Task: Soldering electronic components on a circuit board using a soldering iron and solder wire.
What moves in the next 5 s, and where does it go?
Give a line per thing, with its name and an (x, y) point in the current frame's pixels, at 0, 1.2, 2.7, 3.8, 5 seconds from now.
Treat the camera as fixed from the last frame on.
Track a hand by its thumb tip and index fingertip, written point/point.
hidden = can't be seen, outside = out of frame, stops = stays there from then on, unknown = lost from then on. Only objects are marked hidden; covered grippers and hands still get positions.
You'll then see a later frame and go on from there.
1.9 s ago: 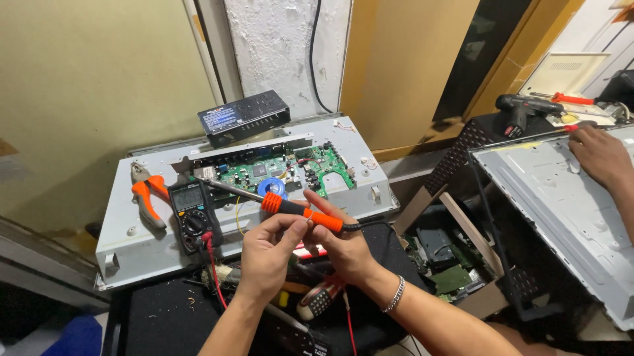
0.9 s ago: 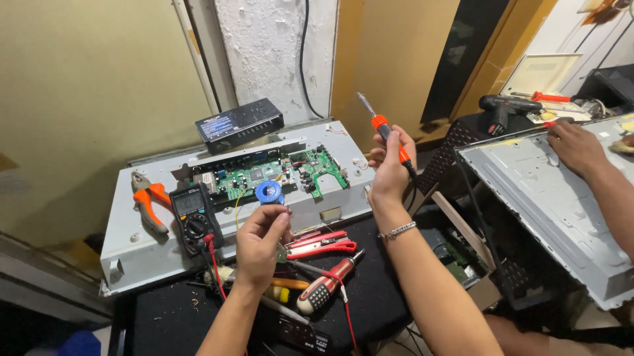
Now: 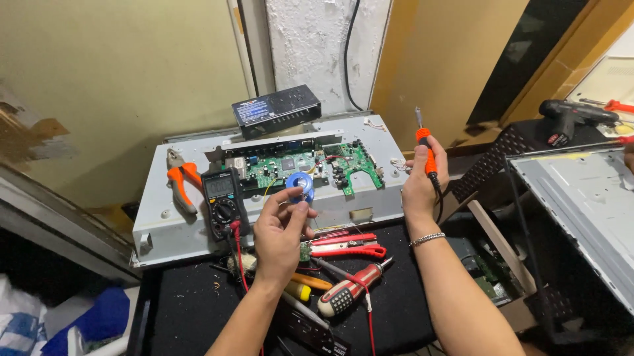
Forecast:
orange and black soldering iron: (424, 138) (410, 133) (314, 165) (310, 169) (298, 179)
left hand: (303, 205)/(302, 192) (301, 203)/(304, 198) (315, 206)/(318, 202) (319, 209)/(321, 205) (310, 212)/(314, 213)
right hand: (424, 146)/(429, 138) (408, 151)/(415, 135) (322, 203)/(341, 172) (324, 199)/(341, 176) (320, 207)/(330, 187)

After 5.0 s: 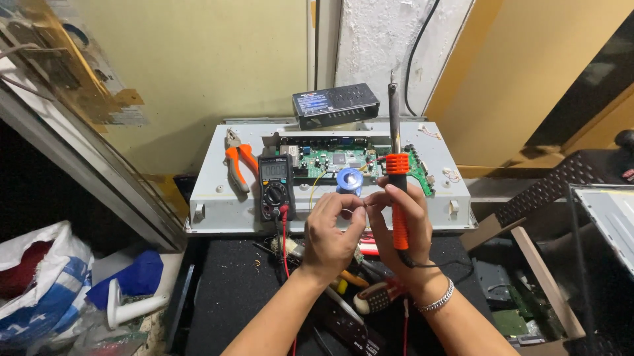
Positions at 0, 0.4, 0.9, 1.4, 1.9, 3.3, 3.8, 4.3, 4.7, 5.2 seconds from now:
orange and black soldering iron: (397, 165) (404, 167) (486, 146) (444, 146) (435, 153) stops
right hand: (372, 204)/(389, 185) (373, 204)/(388, 187) (498, 162)/(492, 164) (481, 159)/(451, 160) (483, 168)/(440, 167) (367, 197)/(361, 195) stops

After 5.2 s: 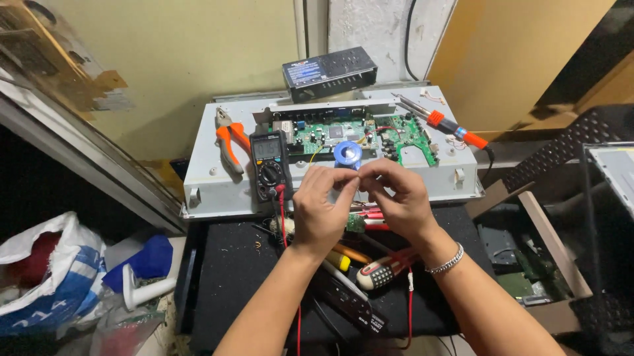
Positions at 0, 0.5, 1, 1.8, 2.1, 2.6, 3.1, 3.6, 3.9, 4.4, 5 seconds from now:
left hand: (356, 178)/(357, 178) (361, 179)/(354, 165) (364, 176)/(362, 171) (367, 183)/(370, 173) (365, 180)/(365, 174) (354, 175)/(356, 171) (360, 183)/(361, 182) (356, 181)/(358, 182) (357, 181)/(360, 181) (352, 181)/(354, 182) (352, 177)/(352, 175)
right hand: (364, 177)/(357, 176) (368, 174)/(362, 168) (374, 168)/(369, 173) (373, 166)/(367, 168) (377, 163)/(376, 146) (381, 165)/(376, 153) (369, 175)/(366, 170) (366, 175)/(363, 178) (365, 175)/(362, 178) (362, 179)/(357, 183) (364, 179)/(353, 183)

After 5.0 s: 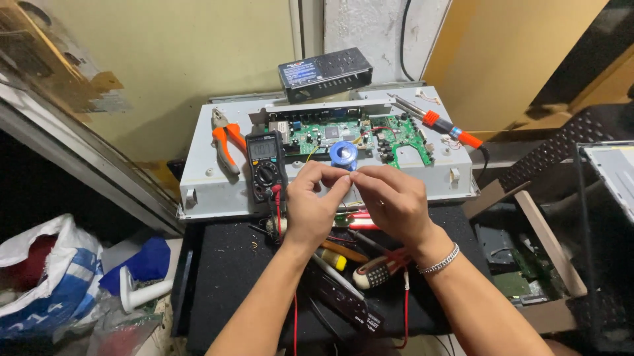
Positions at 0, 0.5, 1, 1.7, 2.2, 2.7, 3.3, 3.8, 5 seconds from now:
right hand: (360, 179)/(349, 183) (365, 172)/(361, 170) (363, 175)/(358, 173) (362, 176)/(357, 175) (355, 185)/(353, 181) (356, 184)/(354, 180) (358, 182)/(355, 178) (355, 185)/(350, 182) (368, 174)/(363, 172)

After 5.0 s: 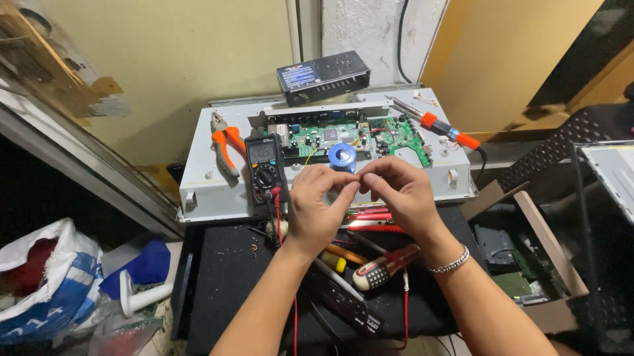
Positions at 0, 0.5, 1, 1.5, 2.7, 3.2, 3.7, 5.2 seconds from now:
left hand: (356, 182)/(358, 179) (354, 186)/(354, 187) (353, 185)/(357, 184) (349, 182)/(352, 178) (354, 181)/(355, 177) (353, 185)/(355, 180) (365, 192)/(362, 173) (364, 189)/(361, 187)
right hand: (366, 176)/(361, 174) (360, 181)/(358, 180) (359, 179)/(358, 176) (360, 177)/(355, 173) (370, 174)/(358, 169) (362, 178)/(357, 178) (377, 170)/(369, 170) (368, 177)/(363, 181)

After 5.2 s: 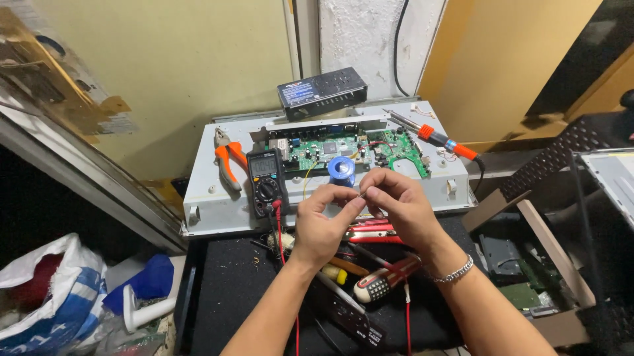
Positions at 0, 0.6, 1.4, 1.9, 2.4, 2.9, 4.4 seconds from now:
left hand: (363, 199)/(360, 197) (360, 197)/(357, 192) (358, 195)/(356, 192) (364, 199)/(361, 195) (356, 191)/(356, 186) (348, 189)/(349, 183) (352, 194)/(354, 188)
right hand: (367, 187)/(362, 192) (369, 182)/(362, 185) (367, 184)/(358, 183) (369, 183)/(363, 190) (374, 177)/(369, 190) (369, 182)/(364, 173) (365, 186)/(367, 189)

